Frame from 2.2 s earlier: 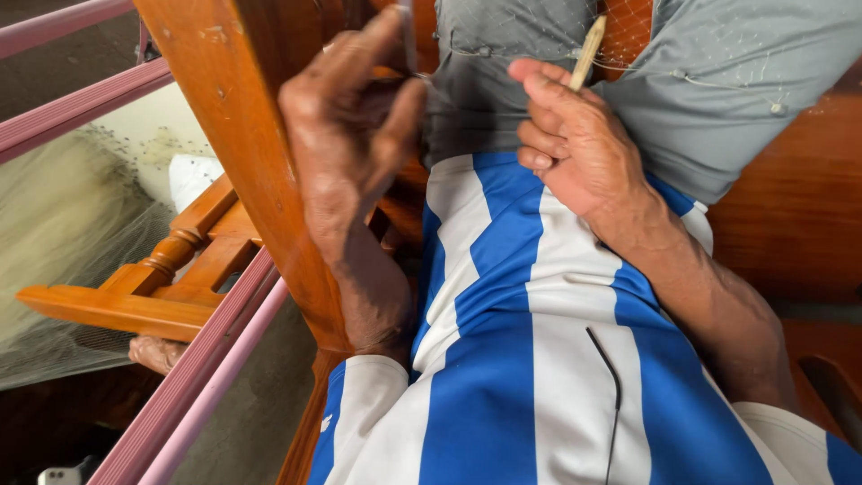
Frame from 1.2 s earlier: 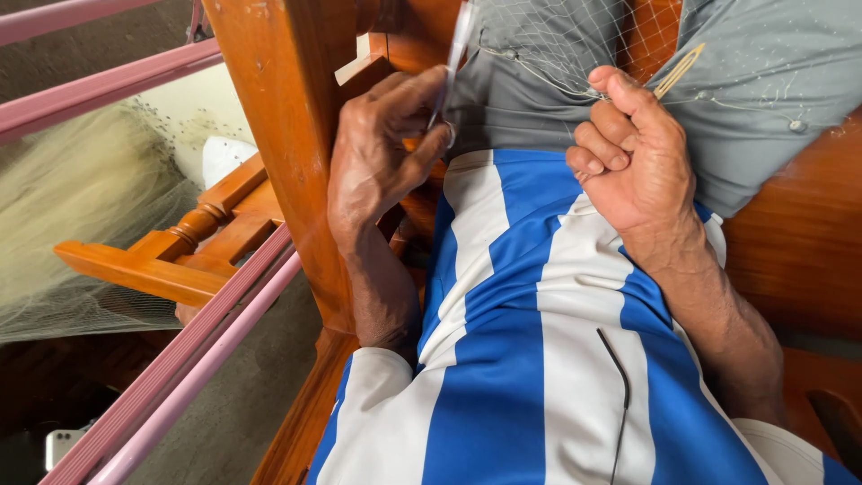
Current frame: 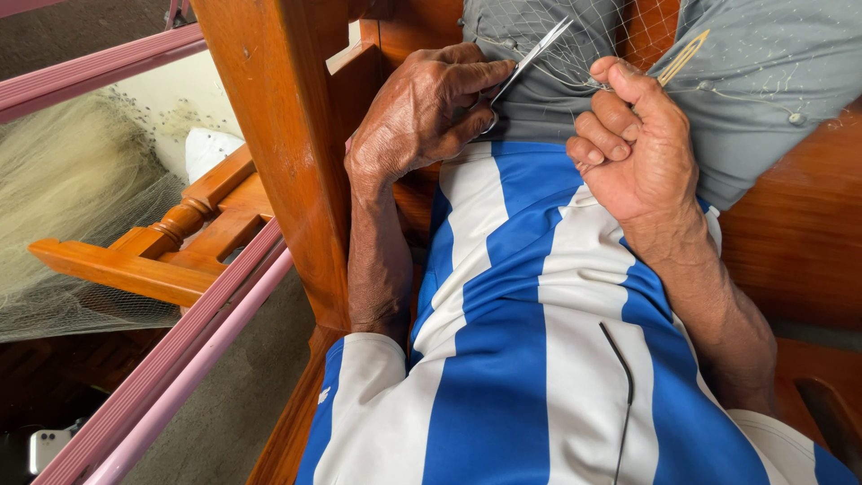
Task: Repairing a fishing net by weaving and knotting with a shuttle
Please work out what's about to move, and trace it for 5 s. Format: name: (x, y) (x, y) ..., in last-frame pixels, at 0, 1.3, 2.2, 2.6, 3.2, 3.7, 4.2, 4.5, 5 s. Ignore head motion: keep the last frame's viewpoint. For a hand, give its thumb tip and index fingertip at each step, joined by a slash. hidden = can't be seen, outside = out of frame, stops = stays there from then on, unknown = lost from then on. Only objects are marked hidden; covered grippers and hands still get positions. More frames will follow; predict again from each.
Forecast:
metal scissors: (521, 66) (481, 71) (523, 42) (524, 36) (522, 32) (523, 37) (527, 31) (526, 31) (509, 23)
wooden netting shuttle: (677, 63) (663, 31) (663, 32) (656, 33) stops
fine mesh fishing net with sinkers: (636, 35) (691, 35) (706, 37) stops
left hand: (489, 114)/(519, 71) (499, 107)/(488, 42) (495, 103)/(512, 34) (484, 87)/(515, 32) (474, 73)/(513, 25) (487, 102)/(511, 33) (491, 82)/(515, 24) (481, 82)/(516, 23) (468, 81)/(499, 13)
right hand: (615, 74)/(604, 74) (573, 10)/(598, 26) (571, 6)/(610, 44) (568, 11)/(607, 36) (569, 8)/(619, 39) (567, 11)/(610, 35) (565, 11)/(614, 41) (565, 12)/(618, 45) (575, 11)/(620, 49)

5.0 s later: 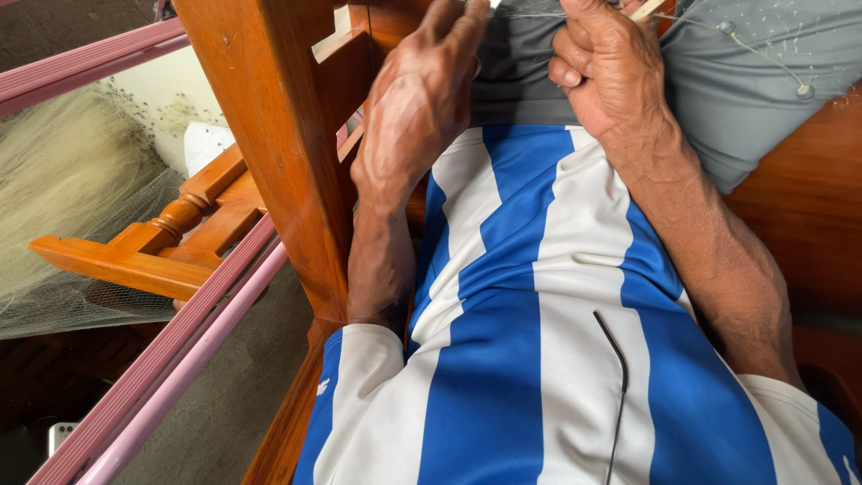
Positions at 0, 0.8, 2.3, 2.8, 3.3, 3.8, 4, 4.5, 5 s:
metal scissors: (493, 4) (229, 46) (219, 52) stops
wooden netting shuttle: (645, 11) (679, 75) (503, 94) (443, 50) (438, 46) (408, 38) (406, 38) outside outside
fine mesh fishing net with sinkers: (707, 16) (635, 1) (635, 1) (635, 1) (635, 1) (635, 1) (635, 1) (635, 1) outside
left hand: (453, 67)/outside (253, 128)/(267, 110) (524, 111)/(529, 100) (478, 59)/(472, 68) (469, 57)/(466, 64) (443, 39)/(444, 51) (440, 41)/(438, 52) outside outside
right hand: outside/(611, 28) (661, 131)/(622, 121) (629, 87)/(635, 86) (646, 98)/(657, 101) (646, 112)/(651, 115) (667, 106)/(670, 108) (665, 100)/(671, 103) (561, 104)/(571, 106) (579, 88)/(584, 95)

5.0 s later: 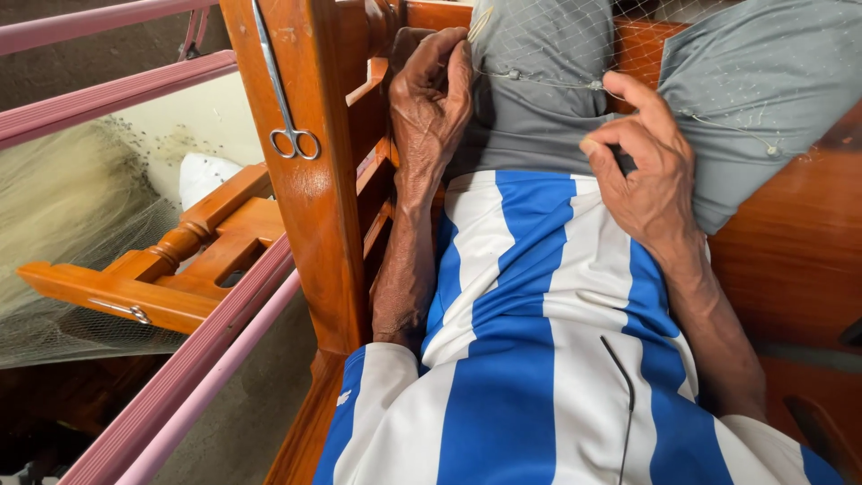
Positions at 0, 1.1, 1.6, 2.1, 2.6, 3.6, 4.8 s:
wooden netting shuttle: (474, 32) (525, 51) (537, 46) (599, 2) (696, 244) (607, 22) (551, 91)
fine mesh fishing net with sinkers: (633, 54) (628, 63) (636, 47) (667, 34) (641, 48) (654, 34) (628, 20)
left hand: (462, 49)/(469, 37) (512, 68)/(516, 66) (523, 50)/(533, 51) (575, 11)/outside (568, 162)/(550, 177) (594, 48)/outside (538, 102)/(546, 99)
right hand: (590, 139)/(594, 145) (593, 133)/(591, 142) (600, 131)/(600, 140) (622, 119)/(615, 125) (543, 119)/(543, 127) (583, 79)/(592, 87) (592, 75)/(600, 86)

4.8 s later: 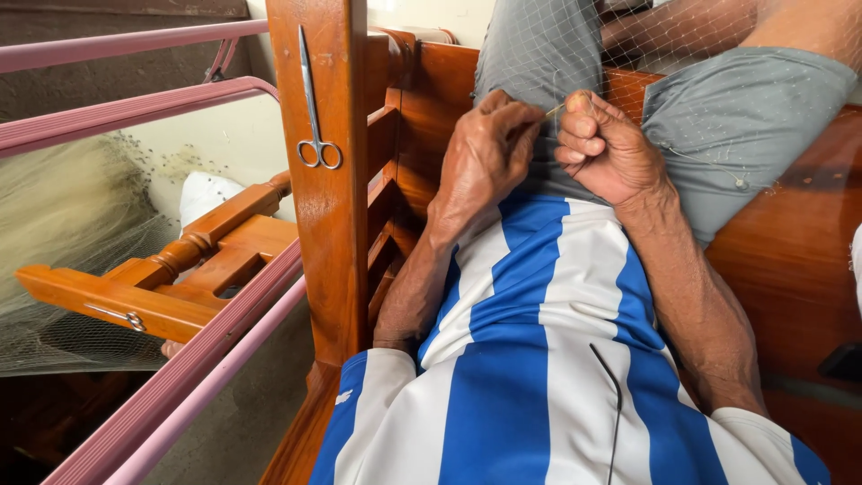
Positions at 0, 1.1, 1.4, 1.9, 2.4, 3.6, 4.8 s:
wooden netting shuttle: (547, 115) (525, 174) (549, 120) (563, 110) (533, 100) hidden (630, 208)
fine mesh fishing net with sinkers: (613, 61) (625, 58) (613, 66) (606, 67) (607, 67) (631, 72) (553, 92)
left hand: (535, 123)/(542, 121) (527, 169)/(544, 168) (540, 127)/(569, 110) (566, 115)/(572, 109) (554, 104)/(553, 112) (534, 92)/(550, 64) (606, 207)/(604, 207)
right hand: (582, 104)/(590, 114) (574, 103)/(572, 117) (571, 111)/(572, 125) (577, 107)/(582, 118) (609, 87)/(592, 94) (568, 98)/(567, 111) (566, 84)/(600, 88)

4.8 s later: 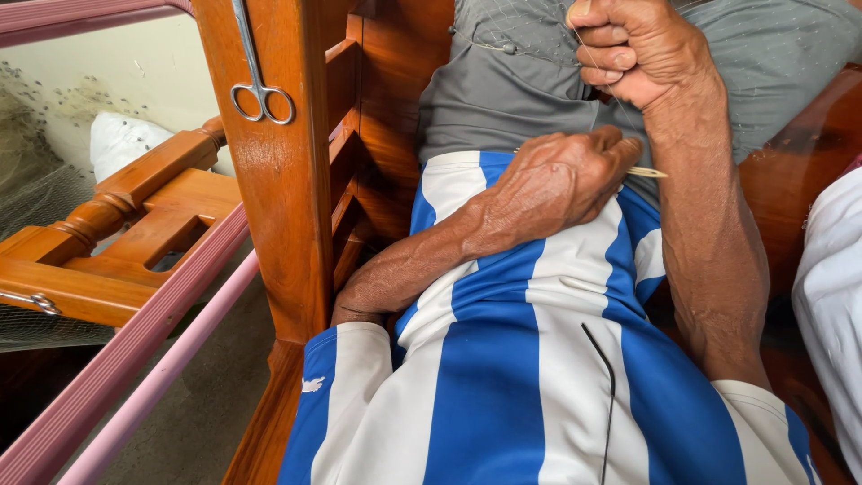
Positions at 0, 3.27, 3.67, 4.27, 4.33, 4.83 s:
wooden netting shuttle: (638, 171) hidden (619, 9) (578, 114) (574, 125) (541, 208)
fine mesh fishing net with sinkers: (559, 27) (597, 34) (597, 46) (611, 38) (611, 36) (681, 69)
right hand: (575, 18)/(615, 25) outside/(660, 27) (632, 9)/(668, 26) (660, 1)/outside (656, 1)/(649, 19) (593, 30)/(600, 10)

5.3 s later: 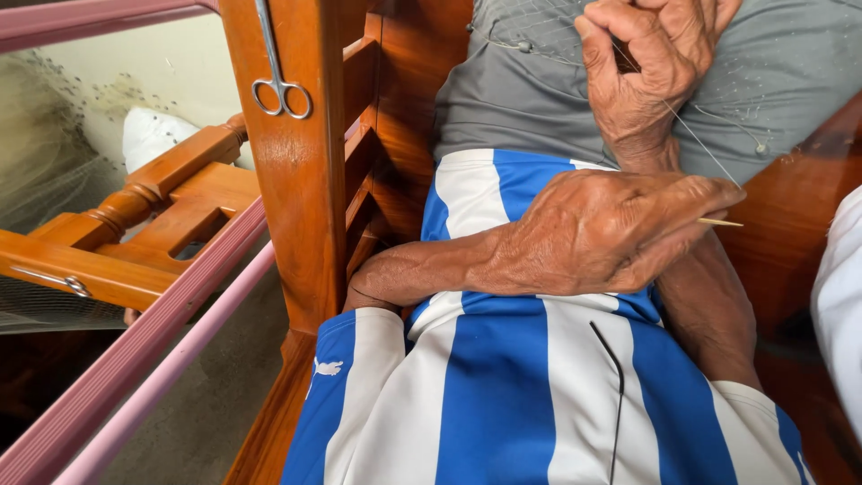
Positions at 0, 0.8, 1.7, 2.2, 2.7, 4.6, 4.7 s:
wooden netting shuttle: (714, 222) (701, 259) (571, 24) (589, 13) hidden hidden hidden
fine mesh fishing net with sinkers: (593, 34) hidden (612, 37) (619, 38) (617, 43) (666, 51) (647, 24)
left hand: (695, 233)/(734, 198) (678, 241)/(719, 217) (557, 33)/(555, 33) (569, 24)/(577, 16) (605, 13)/(609, 1) outside/(551, 18) unknown

